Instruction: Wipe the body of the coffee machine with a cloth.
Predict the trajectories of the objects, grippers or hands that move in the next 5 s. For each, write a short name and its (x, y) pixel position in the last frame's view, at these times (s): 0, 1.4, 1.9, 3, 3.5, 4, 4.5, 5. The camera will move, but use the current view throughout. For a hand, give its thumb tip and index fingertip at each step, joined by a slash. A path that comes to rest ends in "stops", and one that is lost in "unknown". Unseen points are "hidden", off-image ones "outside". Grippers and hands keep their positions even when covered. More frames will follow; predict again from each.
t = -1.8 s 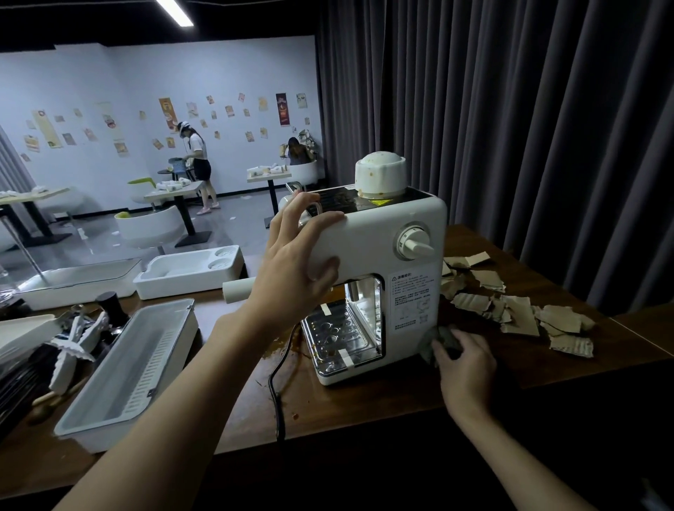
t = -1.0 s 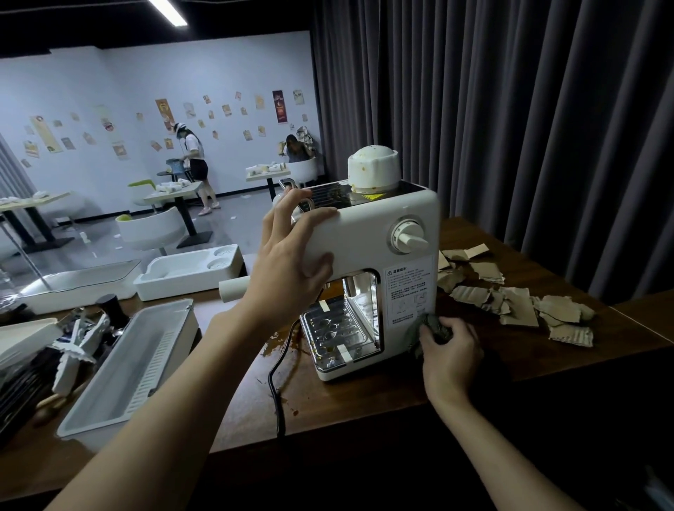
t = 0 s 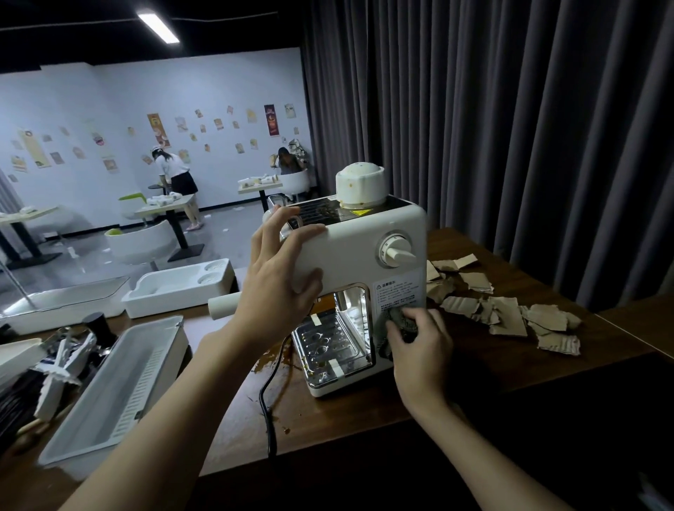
dark green cloth: (396, 326) (414, 281) (426, 235) (341, 265) (400, 252) (433, 238) (442, 227) (422, 197)
left hand: (320, 277)/(321, 229) (320, 277)/(322, 229) (320, 277)/(321, 229) (288, 235)/(297, 209) (315, 207)/(301, 218) (304, 207)/(296, 222) (330, 231)/(308, 196) (426, 253)/(366, 221)
right hand: (392, 322)/(401, 312) (395, 271)/(425, 264) (421, 240)/(434, 211) (342, 286)/(334, 252) (394, 258)/(395, 225) (424, 236)/(421, 207) (442, 217)/(444, 188) (416, 192)/(421, 177)

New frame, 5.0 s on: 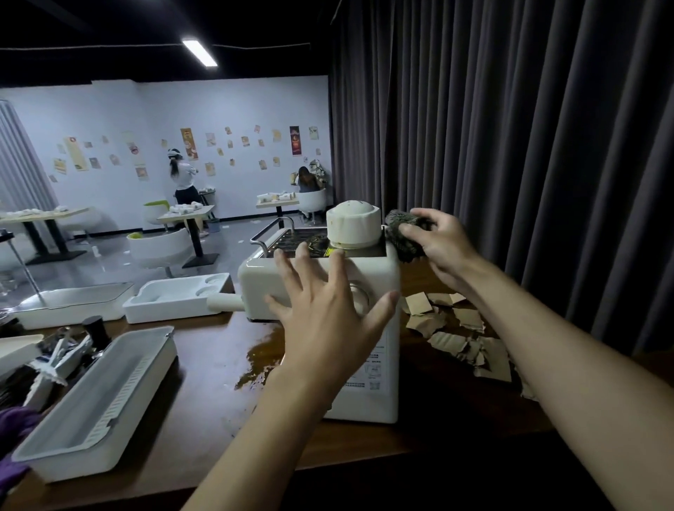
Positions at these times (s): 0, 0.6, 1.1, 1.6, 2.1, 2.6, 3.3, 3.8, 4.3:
dark green cloth: (406, 233) (403, 236) (411, 256) (404, 266) (387, 272) (389, 273) (372, 270) (306, 275) (373, 288)
left hand: (394, 292)/(342, 254) (386, 299)/(332, 266) (343, 302)/(323, 255) (314, 289)/(316, 254) (314, 288)/(313, 255) (311, 280)/(314, 255) (302, 270)/(313, 256) (283, 260)/(312, 263) (303, 269)/(315, 258)
right hand: (400, 229)/(408, 213) (390, 230)/(391, 217) (400, 238)/(414, 232) (398, 262)/(424, 243) (386, 277)/(393, 261) (384, 283)/(396, 268) (374, 270)/(382, 244) (302, 280)/(307, 262) (375, 282)/(389, 256)

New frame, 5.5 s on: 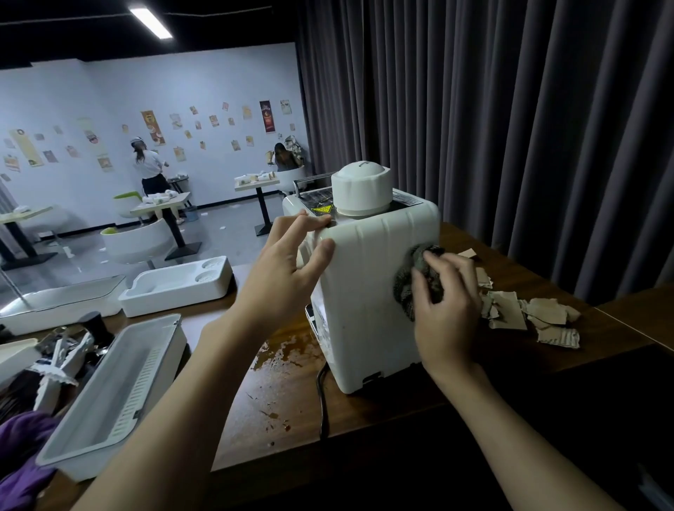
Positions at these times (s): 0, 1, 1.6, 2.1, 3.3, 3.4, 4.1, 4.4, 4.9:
dark green cloth: (418, 279) (352, 322) (380, 337) (414, 345) (427, 340) (432, 344) (412, 356) (407, 360) (392, 370)
right hand: (419, 271)/(427, 254) (351, 320)/(354, 306) (381, 330)/(383, 319) (420, 337)/(428, 330) (435, 334)/(453, 316) (442, 336)/(463, 325) (420, 356)/(419, 345) (404, 359)/(423, 344) (402, 349)/(401, 345)

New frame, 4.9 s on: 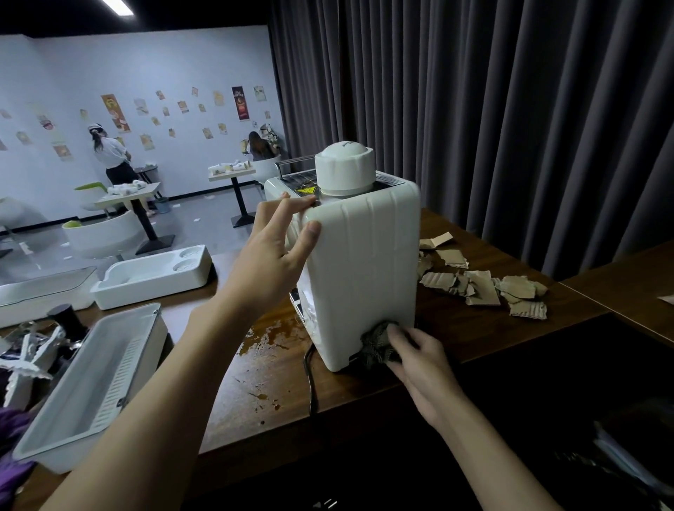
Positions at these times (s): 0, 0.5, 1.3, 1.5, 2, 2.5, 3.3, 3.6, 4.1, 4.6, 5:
dark green cloth: (377, 346) (401, 331) (396, 324) (378, 330) (402, 309) (378, 309) (367, 281) (372, 280) (350, 277) (368, 230) (350, 214)
right hand: (386, 326)/(385, 322) (401, 330)/(413, 315) (393, 333)/(406, 312) (371, 340)/(385, 317) (399, 311)/(413, 294) (369, 330)/(383, 294) (351, 275)/(372, 263) (371, 285)/(381, 265) (346, 283)/(353, 262) (366, 221)/(372, 201) (342, 211)/(347, 190)

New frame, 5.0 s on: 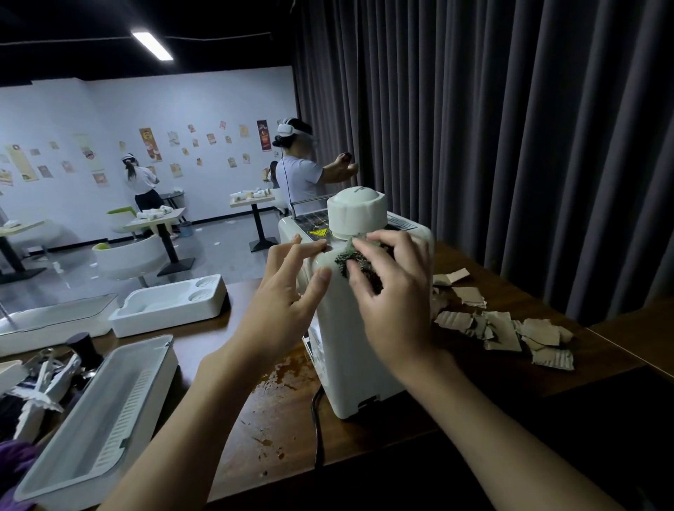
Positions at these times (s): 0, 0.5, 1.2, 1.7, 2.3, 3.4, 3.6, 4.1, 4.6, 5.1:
white coffee machine: (360, 306) (362, 304) (345, 305) (349, 301) (354, 317) (354, 327) (354, 327) (355, 325) (354, 325) (349, 325)
dark green cloth: (361, 260) (433, 245) (406, 205) (406, 206) (435, 231) (434, 265) (426, 267) (395, 291) (368, 305) (365, 284)
left hand: (333, 264)/(335, 248) (355, 260)/(330, 235) (367, 211)/(299, 186) (357, 212)/(312, 186) (311, 234)/(295, 204) (309, 258)/(305, 233) (310, 259)/(307, 235) (309, 262)/(309, 251) (315, 262)/(308, 260) (282, 264)/(309, 261)
right hand: (353, 258)/(359, 237) (427, 223)/(428, 216) (392, 189)/(398, 178) (388, 195)/(385, 186) (410, 211)/(408, 197) (427, 270)/(437, 244) (421, 279)/(430, 256) (397, 298)/(401, 282) (374, 307)/(376, 292) (365, 288)/(372, 265)

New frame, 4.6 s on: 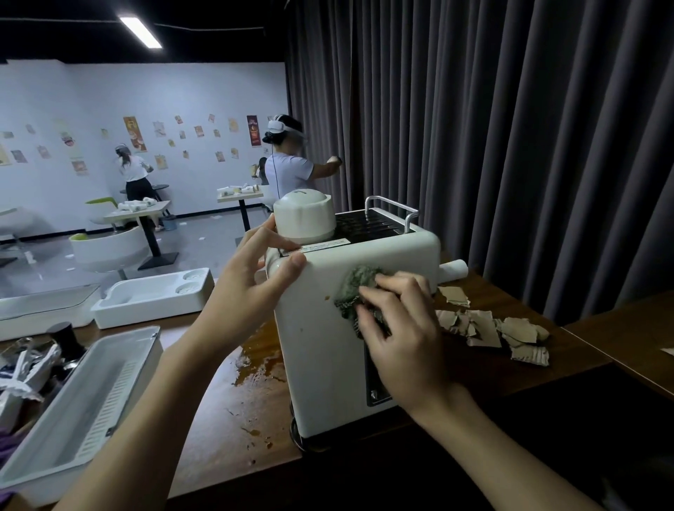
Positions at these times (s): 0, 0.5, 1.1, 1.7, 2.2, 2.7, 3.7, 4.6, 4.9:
dark green cloth: (361, 297) (359, 276) (317, 286) (328, 297) (406, 284) (428, 274) (299, 347) (353, 358) (346, 374)
left hand: (312, 253)/(305, 252) (280, 254)/(306, 253) (282, 256)/(303, 251) (278, 264)/(298, 247) (290, 276)/(299, 249) (293, 272)/(300, 249) (292, 272)/(301, 251) (305, 292)/(301, 252) (305, 295)/(300, 250)
right hand: (366, 299)/(369, 285) (359, 280)/(366, 259) (321, 289)/(328, 262) (334, 298)/(336, 275) (405, 285)/(415, 263) (430, 269)/(443, 255) (303, 349)/(303, 326) (352, 359)/(364, 344) (342, 375)/(353, 360)

